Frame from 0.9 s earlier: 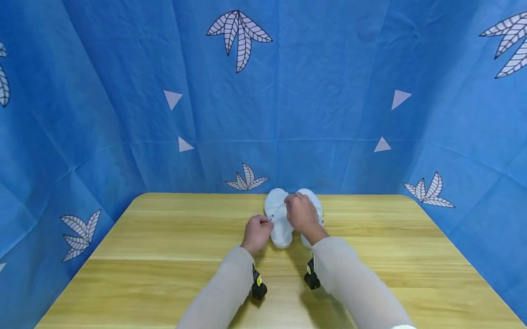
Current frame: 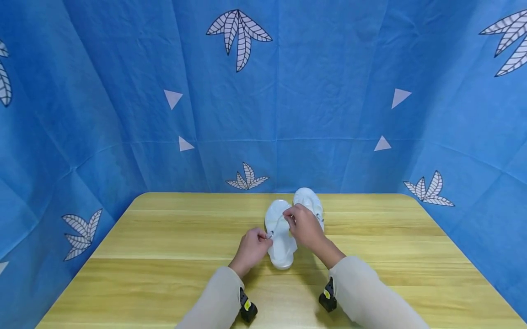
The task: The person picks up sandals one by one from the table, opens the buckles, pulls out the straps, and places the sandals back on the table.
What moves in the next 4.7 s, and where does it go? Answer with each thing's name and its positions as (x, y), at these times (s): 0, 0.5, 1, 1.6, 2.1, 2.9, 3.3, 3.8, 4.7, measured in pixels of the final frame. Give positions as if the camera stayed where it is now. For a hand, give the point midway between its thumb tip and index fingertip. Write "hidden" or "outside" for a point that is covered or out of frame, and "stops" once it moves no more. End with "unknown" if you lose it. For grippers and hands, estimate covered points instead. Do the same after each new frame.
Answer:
white buckled sandal: (280, 234) (279, 245) (279, 256) (280, 267) (282, 275) stops
left hand: (271, 239) (270, 251) (269, 262) (270, 275) (270, 285) (269, 282) (263, 285) stops
right hand: (286, 216) (286, 227) (292, 241) (296, 257) (302, 276) (297, 274) (286, 268) (270, 273) (269, 279)

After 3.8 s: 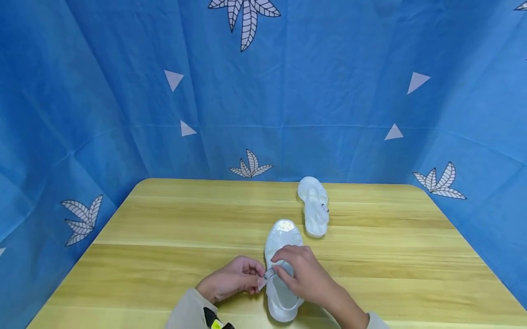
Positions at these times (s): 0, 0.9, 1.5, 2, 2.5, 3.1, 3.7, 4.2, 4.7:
right hand: (273, 265) (273, 272) (272, 274) stops

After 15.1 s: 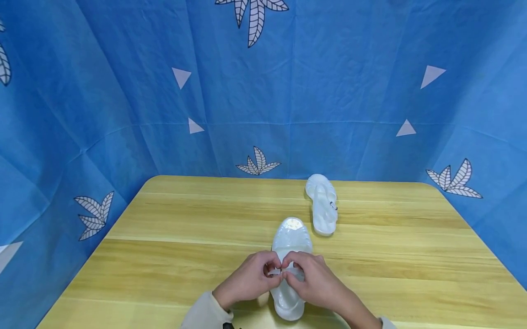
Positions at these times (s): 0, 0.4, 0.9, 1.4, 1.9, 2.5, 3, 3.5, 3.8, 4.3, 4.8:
left hand: (285, 274) (284, 275) (282, 274) (283, 274) (282, 275) (282, 274) (282, 274) (282, 274) (282, 275) (284, 293) (286, 297)
right hand: (286, 271) (285, 271) (283, 271) (284, 270) (286, 268) (282, 268) (286, 269) (285, 264) (294, 258) (305, 287) (297, 297)

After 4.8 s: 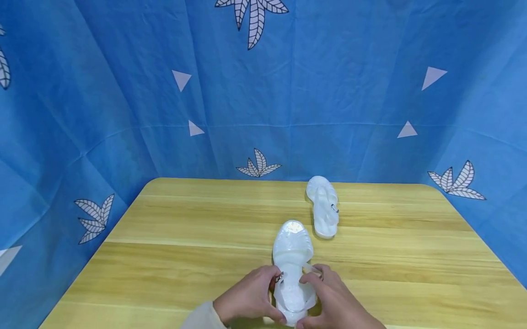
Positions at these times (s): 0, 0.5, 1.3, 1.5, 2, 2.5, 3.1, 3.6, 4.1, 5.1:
white buckled sandal: (292, 272) (291, 266) (281, 239) (278, 235) (273, 226) (263, 215) (258, 208) (257, 207) stops
left hand: (287, 300) (286, 292) (279, 261) (277, 255) (269, 245) (259, 233) (254, 224) (252, 221) (256, 214) (301, 205)
right hand: (298, 300) (293, 294) (289, 259) (285, 254) (275, 243) (265, 231) (260, 223) (259, 220) (265, 216) (311, 202)

